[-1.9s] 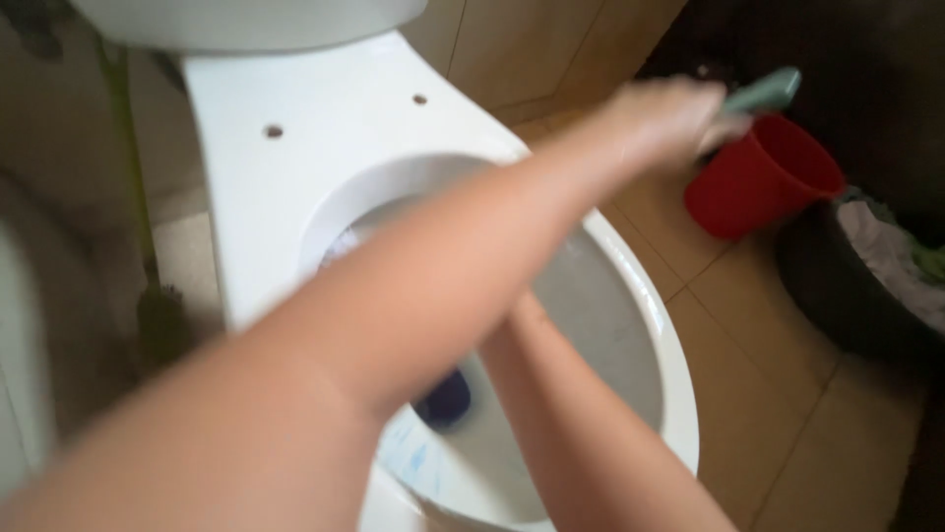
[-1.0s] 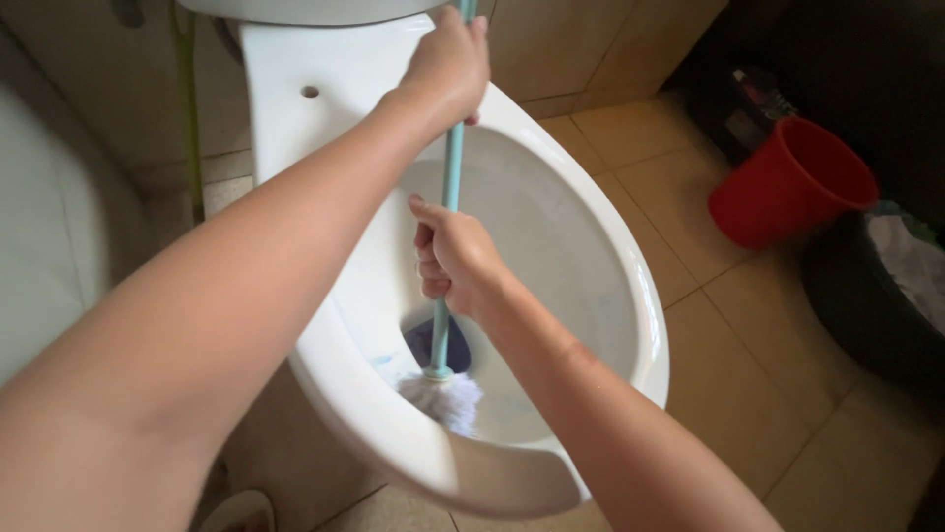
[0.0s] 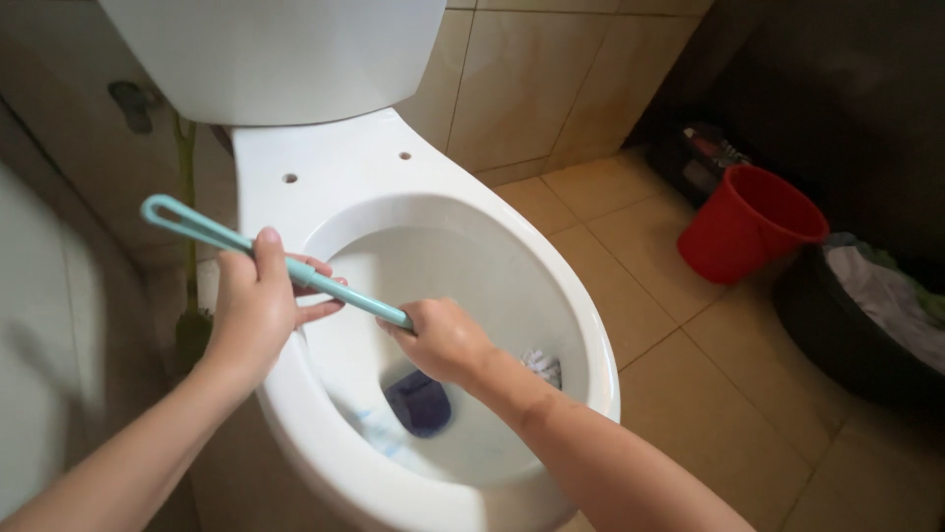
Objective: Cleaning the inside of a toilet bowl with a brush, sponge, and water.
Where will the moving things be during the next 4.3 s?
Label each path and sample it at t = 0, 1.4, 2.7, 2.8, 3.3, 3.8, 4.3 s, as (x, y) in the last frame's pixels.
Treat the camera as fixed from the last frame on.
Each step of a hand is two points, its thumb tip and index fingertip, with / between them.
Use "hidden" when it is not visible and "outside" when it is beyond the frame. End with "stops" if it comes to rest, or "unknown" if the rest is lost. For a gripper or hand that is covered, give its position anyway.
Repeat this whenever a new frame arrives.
teal long-handled toilet brush: (366, 303) (349, 316) (446, 285) (427, 282) (342, 261) (286, 206) (368, 250)
left hand: (271, 228)/(297, 261) (273, 296)/(278, 302) (435, 184)/(423, 186) (405, 197)/(389, 205) (266, 213)/(270, 228) (233, 156)/(219, 151) (304, 185)/(303, 198)
right hand: (383, 324)/(398, 339) (398, 323)/(389, 311) (440, 323)/(459, 365) (432, 326)/(454, 362) (379, 281)/(367, 274) (316, 219)/(328, 229) (404, 283)/(407, 292)

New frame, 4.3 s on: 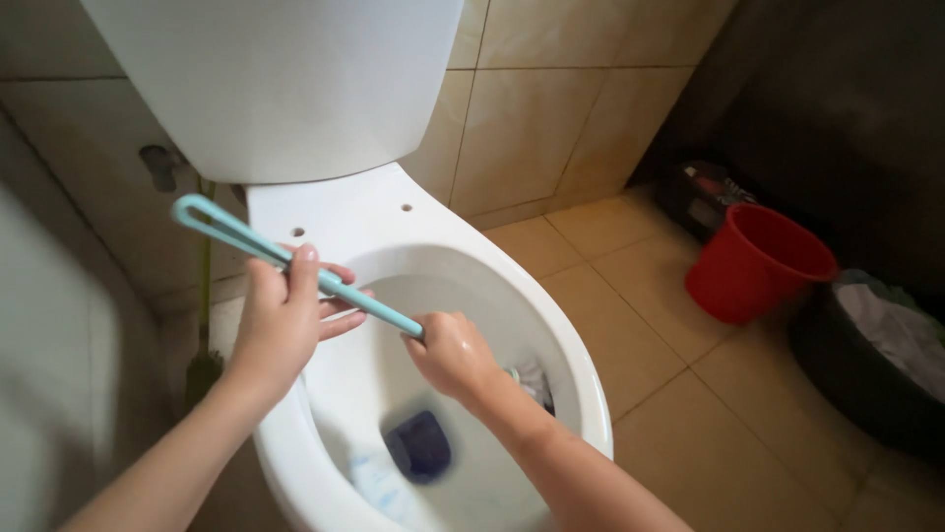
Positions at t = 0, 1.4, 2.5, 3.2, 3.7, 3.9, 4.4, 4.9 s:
teal long-handled toilet brush: (369, 304) (609, 309) (523, 332) (585, 358) (658, 337) (642, 351) (551, 339) (581, 285)
left hand: (304, 248)/(304, 259) (485, 333)/(493, 325) (415, 333)/(434, 318) (473, 454)/(479, 418) (574, 462)/(563, 414) (547, 471)/(541, 427) (429, 398)/(448, 373) (481, 285)/(489, 282)
right hand: (406, 334)/(410, 341) (574, 279)/(555, 290) (652, 316)/(634, 344) (665, 264)/(688, 293) (717, 208)/(753, 239) (698, 236)/(730, 265) (645, 265)/(647, 300) (720, 243)/(681, 285)

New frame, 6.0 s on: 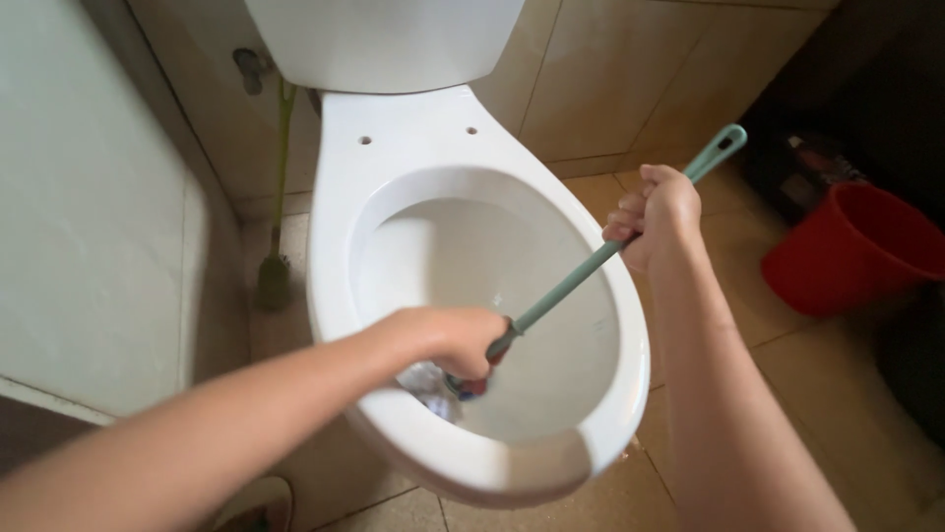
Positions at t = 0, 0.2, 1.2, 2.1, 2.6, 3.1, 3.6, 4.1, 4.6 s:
teal long-handled toilet brush: (573, 281) (599, 276) (569, 295) (632, 287) (592, 287) (642, 331) (646, 351) (589, 295) (624, 294)
left hand: (474, 378)/(483, 369) (529, 391)/(531, 381) (467, 382)/(483, 361) (539, 249)/(552, 252) (499, 253)/(513, 256) (575, 277)/(589, 281) (582, 284)/(591, 286) (490, 267)/(509, 269) (533, 337)/(541, 334)
right hand: (649, 171)/(667, 202) (648, 130)/(675, 165) (656, 182)/(661, 223) (805, 326)/(741, 345) (752, 318)/(704, 338) (824, 436)/(756, 439) (788, 451)/(757, 457) (745, 309)/(708, 333) (763, 205)/(772, 234)

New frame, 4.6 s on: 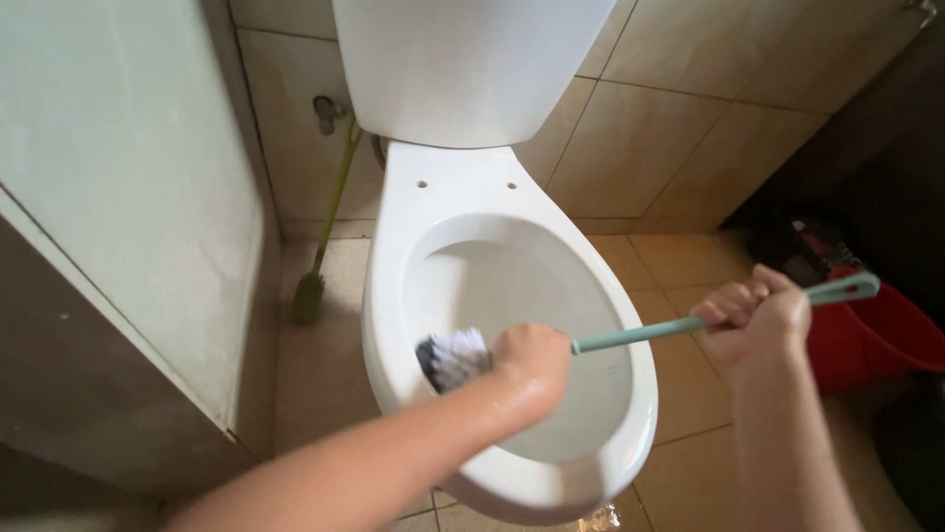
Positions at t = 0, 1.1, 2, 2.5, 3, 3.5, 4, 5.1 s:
teal long-handled toilet brush: (632, 335) (604, 342) (588, 356) (598, 391) (583, 371) (615, 305) (693, 327) (706, 282)
left hand: (545, 363)/(551, 362) (513, 321)/(521, 324) (486, 338)/(492, 338) (492, 389)/(498, 389) (479, 355)/(486, 358) (468, 304)/(481, 310) (578, 416)/(583, 404) (653, 378)/(656, 370)
right hand: (762, 273)/(768, 300) (761, 356)/(725, 380) (737, 374)/(705, 392) (738, 363)/(724, 391) (726, 375)/(703, 401) (796, 275)/(769, 306) (845, 160)/(864, 213) (777, 110)/(767, 137)

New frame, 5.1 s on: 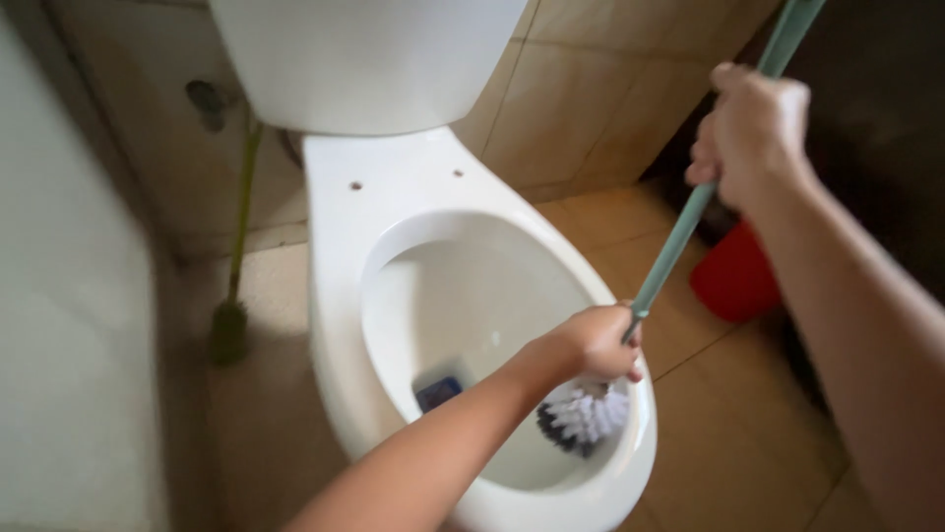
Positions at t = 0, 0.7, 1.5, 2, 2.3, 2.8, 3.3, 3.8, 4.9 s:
teal long-handled toilet brush: (673, 247) (640, 181) (643, 157) (724, 207) (754, 266) (661, 345) (736, 239) (579, 170) (561, 288)
left hand: (628, 347)/(631, 338) (597, 250)/(601, 242) (591, 235)/(596, 221) (661, 321)/(653, 266) (685, 387)/(683, 368) (558, 389)/(564, 387) (647, 292)/(648, 291) (488, 222)/(498, 221) (528, 341)/(537, 335)
right hand: (732, 60)/(725, 90) outside outside outside/(815, 24) (845, 116)/(841, 138) (773, 274)/(782, 299) outside/(925, 135) (750, 5)/(725, 80) (672, 154)/(658, 234)

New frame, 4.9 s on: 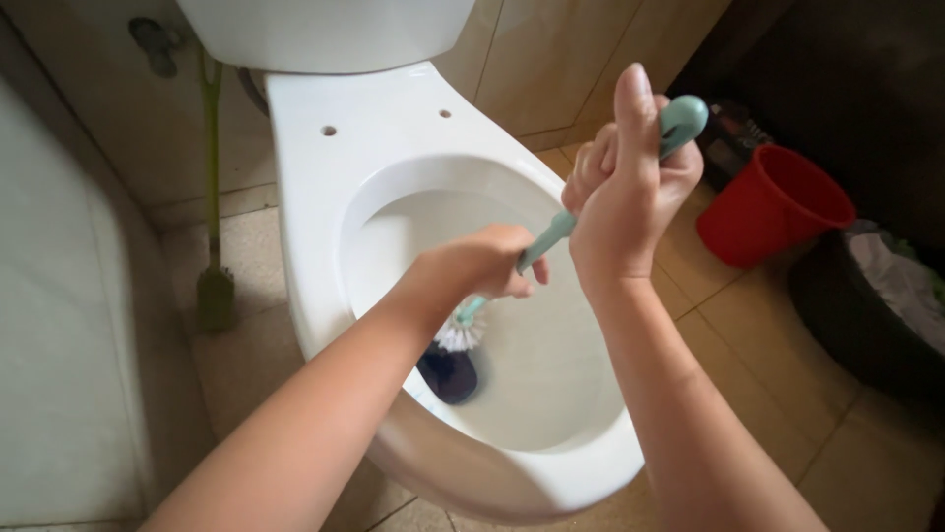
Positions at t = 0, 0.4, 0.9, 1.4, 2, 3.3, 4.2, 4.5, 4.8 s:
teal long-handled toilet brush: (549, 236) (494, 306) (490, 274) (462, 382) (505, 386) (524, 475) (594, 461) (529, 399) (582, 472)
left hand: (527, 293)/(536, 286) (506, 312)/(503, 295) (498, 296)/(488, 289) (463, 396)/(459, 407) (551, 410)/(578, 436) (679, 528)/outside (706, 485)/(774, 518) (598, 449)/(627, 472) (695, 510)/outside
right hand: (636, 85)/(632, 169) (527, 206)/(527, 244) (508, 210)/(508, 243) (482, 392)/(485, 391) (596, 440)/(574, 445) outside outside/(781, 526) (713, 476)/(670, 486) outside

